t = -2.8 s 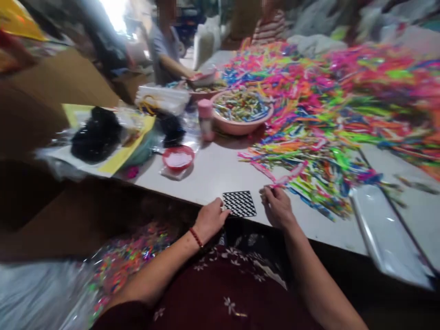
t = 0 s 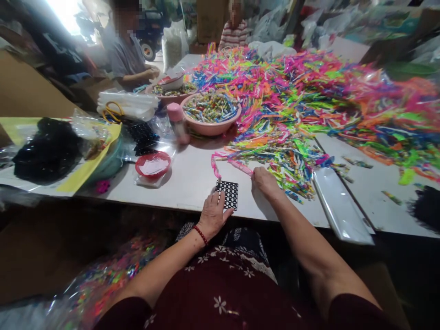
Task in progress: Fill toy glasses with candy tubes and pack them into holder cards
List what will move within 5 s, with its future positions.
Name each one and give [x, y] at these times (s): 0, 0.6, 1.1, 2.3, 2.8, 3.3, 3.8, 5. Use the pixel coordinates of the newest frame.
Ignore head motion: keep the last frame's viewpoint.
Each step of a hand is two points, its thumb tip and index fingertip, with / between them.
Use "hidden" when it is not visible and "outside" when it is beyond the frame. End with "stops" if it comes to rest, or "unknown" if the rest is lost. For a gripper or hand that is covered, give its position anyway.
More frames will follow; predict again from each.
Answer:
black perforated holder card: [228, 195] [226, 194] [226, 195] [229, 185] [229, 187] [228, 186] [220, 189] [228, 187]
pink toy glasses with candy tube: [215, 169] [217, 168] [217, 166] [215, 166] [209, 161] [211, 160] [213, 162] [209, 162]
pink toy glasses with candy tube: [241, 167] [229, 167] [218, 167] [223, 168] [219, 164] stops
yellow-green toy glasses with candy tube: hidden hidden hidden hidden hidden [269, 157] [219, 168] [209, 171]
left hand: [231, 207]/[225, 192] [224, 202]/[222, 192] [223, 202]/[223, 193] [207, 157]/[221, 156] [223, 186]/[213, 173] [222, 191]/[221, 183] [221, 192]/[222, 184] [221, 191]/[219, 181]
right hand: [255, 175]/[254, 175] [221, 179]/[224, 179] [221, 180]/[221, 180] [217, 182]/[215, 182] [275, 176]/[280, 171] [258, 167]/[262, 171] [222, 179]/[223, 178] [279, 166]/[279, 158]

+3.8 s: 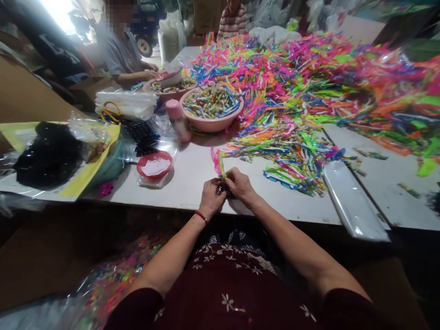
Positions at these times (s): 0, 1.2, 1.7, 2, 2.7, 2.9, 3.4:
black perforated holder card: [224, 188] [231, 186] [233, 185] [233, 185] [232, 185] [232, 185] [223, 188]
yellow-green toy glasses with candy tube: [222, 167] [212, 170] stops
blue toy glasses with candy tube: hidden [277, 177] [270, 169] [269, 171] [243, 170] [249, 168] [226, 166]
right hand: [226, 178]/[226, 177] [285, 163]/[284, 154] [267, 163]/[268, 165] [266, 167]/[265, 168] [240, 182]/[247, 176] [240, 180]/[242, 177] [224, 180]/[225, 178]

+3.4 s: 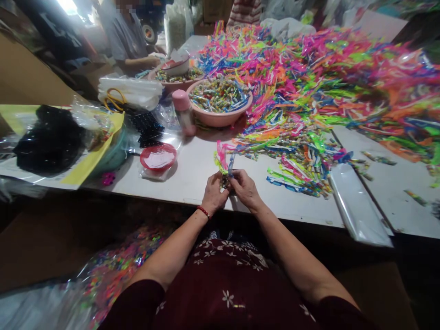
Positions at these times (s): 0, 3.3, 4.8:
black perforated holder card: [227, 184] hidden [235, 181]
blue toy glasses with candy tube: [283, 185] [289, 178] [228, 168]
right hand: [229, 176]/[229, 174] [282, 192]/[274, 185] [230, 183]/[227, 182]

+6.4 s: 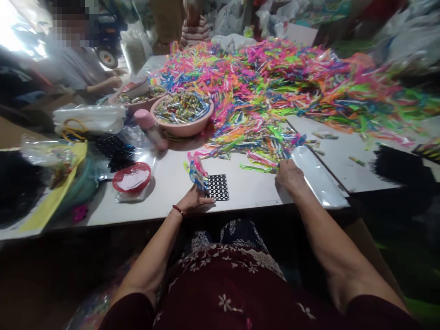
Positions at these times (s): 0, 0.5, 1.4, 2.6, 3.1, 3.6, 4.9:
black perforated holder card: [217, 187] [216, 188] [217, 186] [218, 183] [216, 184] [223, 184] [227, 183]
blue toy glasses with candy tube: [197, 178] [199, 178] [203, 177] [209, 176] hidden hidden hidden
pink toy glasses with candy tube: [264, 160] [246, 164] [208, 184] [215, 175] [201, 177] [206, 176] [214, 182]
yellow-green toy glasses with candy tube: hidden hidden hidden [258, 167] [258, 167] [258, 167] [266, 163]
left hand: [212, 201]/[208, 184] [209, 204]/[209, 181] [210, 200]/[214, 188] [210, 198]/[213, 180] [213, 199]/[212, 178] [220, 196]/[208, 166] [216, 160]/[219, 145]
right hand: [280, 170]/[279, 167] [230, 183]/[231, 181] [206, 196]/[208, 197] [210, 193]/[213, 194] [216, 192]/[214, 189] [264, 172]/[261, 169] [290, 168]/[284, 165]

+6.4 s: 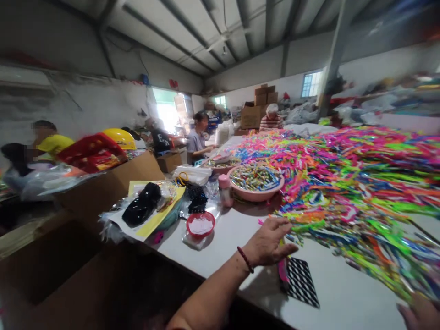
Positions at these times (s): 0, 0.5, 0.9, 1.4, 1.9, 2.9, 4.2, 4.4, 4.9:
black perforated holder card: [300, 280] [300, 280] [300, 280] [300, 280] [301, 272] stops
yellow-green toy glasses with candy tube: hidden [336, 251] [305, 244] [293, 246] [283, 255] hidden hidden hidden hidden
orange toy glasses with candy tube: hidden hidden hidden hidden hidden [310, 248] [290, 255] stops
left hand: [298, 249]/[294, 223] [293, 244]/[294, 222] [292, 244]/[293, 223] [294, 246]/[295, 223] [297, 248]/[302, 229] [297, 251]/[297, 227] [293, 239]/[296, 239] [294, 240]/[292, 241] [295, 240]/[291, 241]

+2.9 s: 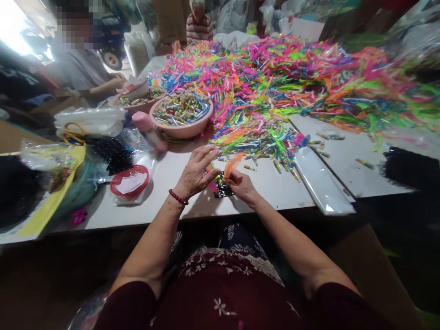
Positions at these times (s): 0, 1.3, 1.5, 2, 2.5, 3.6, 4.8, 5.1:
orange toy glasses with candy tube: [232, 165] [217, 177] [217, 177] [217, 177] [217, 177] [217, 177] hidden hidden
green toy glasses with candy tube: hidden [279, 142] [278, 144] [276, 148] [277, 150] [232, 166] [218, 182] [218, 182]
left hand: [220, 172]/[221, 151] [218, 163]/[221, 162] [219, 163]/[219, 164] [220, 163]/[217, 165] [220, 163]/[218, 165] [222, 164]/[220, 164] stops
right hand: [224, 179]/[225, 179] [283, 155]/[284, 152] [274, 158]/[277, 156] [273, 162]/[280, 156] [279, 162]/[284, 160] [229, 180]/[230, 180] [269, 162]/[275, 156] [271, 164]/[272, 165]

